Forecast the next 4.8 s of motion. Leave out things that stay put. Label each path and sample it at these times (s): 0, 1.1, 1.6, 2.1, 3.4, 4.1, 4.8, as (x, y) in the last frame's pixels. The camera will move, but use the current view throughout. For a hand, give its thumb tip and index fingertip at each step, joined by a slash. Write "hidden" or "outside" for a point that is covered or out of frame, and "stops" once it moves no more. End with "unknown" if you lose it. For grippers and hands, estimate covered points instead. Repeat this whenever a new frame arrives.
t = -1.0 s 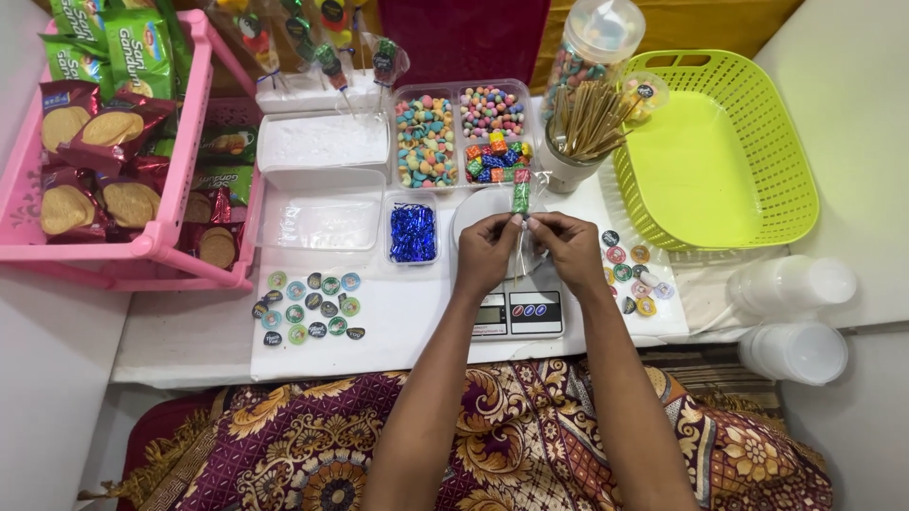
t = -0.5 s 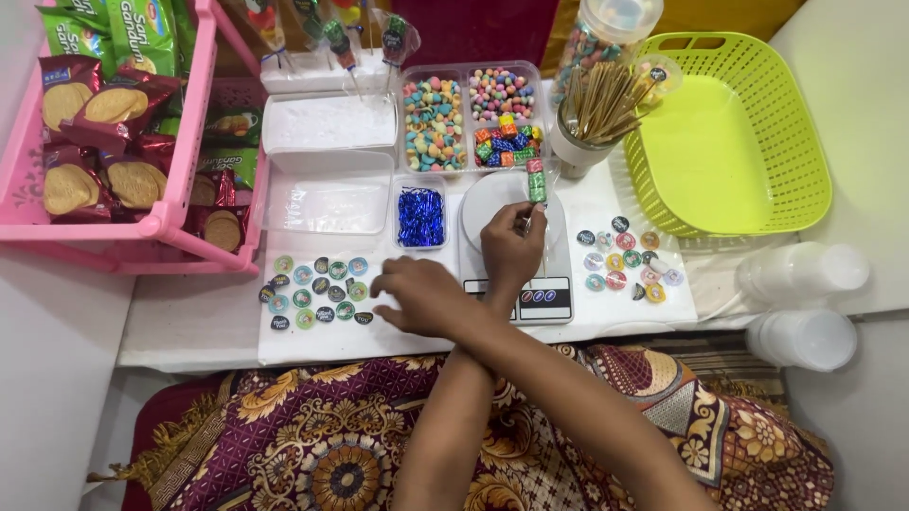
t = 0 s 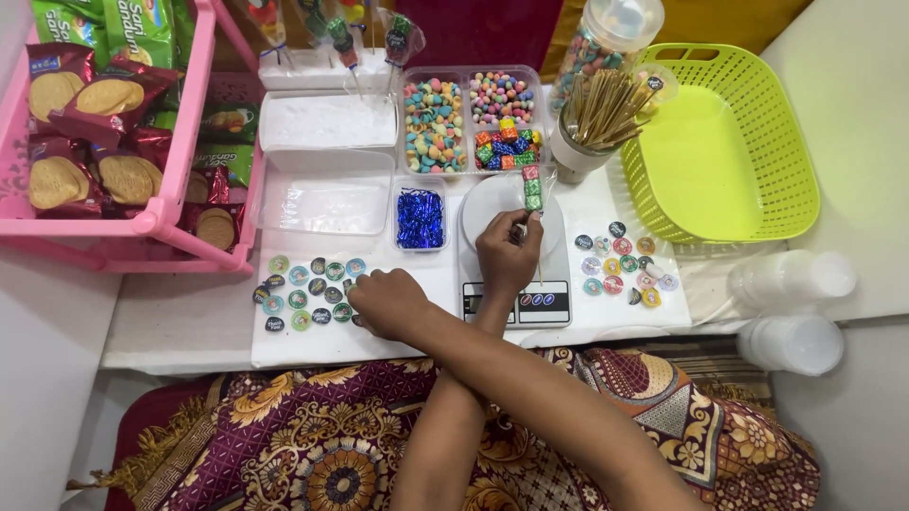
wrapped skewer of red and green dice: (533, 190) (532, 198) (533, 199) (523, 201) (528, 212) (535, 217) (537, 220)
round black sticker: (357, 319) (545, 194) (535, 199) hidden hidden hidden hidden
right hand: (367, 315)/(366, 303) (546, 195)/(549, 186) (540, 204)/(547, 194) (523, 200)/(526, 168) (536, 216)/(545, 175) (548, 215)/(555, 180) (545, 220)/(564, 184)

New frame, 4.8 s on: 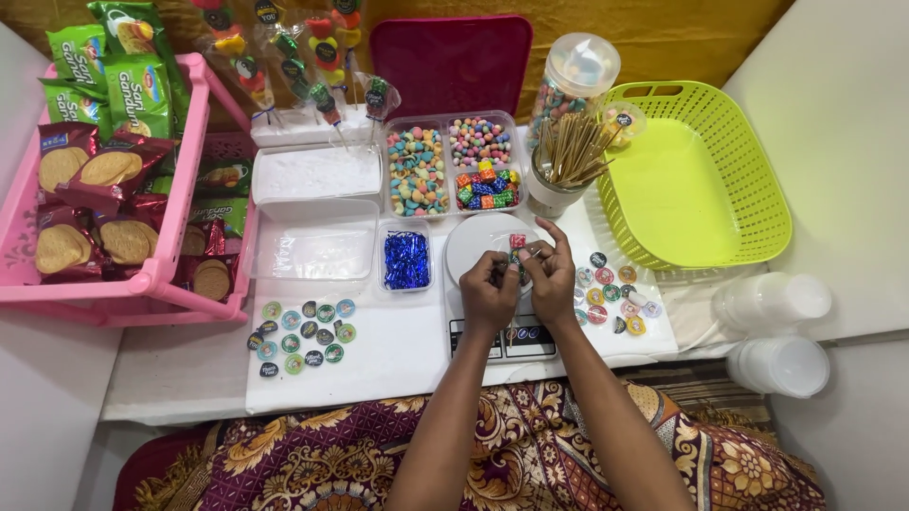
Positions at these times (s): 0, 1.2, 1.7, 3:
wrapped skewer of red and green dice: (517, 254) (533, 249) (491, 222) (265, 87)
round black sticker: hidden (535, 249) (493, 228) (272, 96)
left hand: (513, 266)/(513, 268) (539, 279)/(521, 262) (496, 255)/(488, 246) (288, 112)/(280, 102)
right hand: (525, 254)/(540, 219) (556, 242)/(562, 213) (564, 235)/(568, 209) (547, 240)/(545, 223)

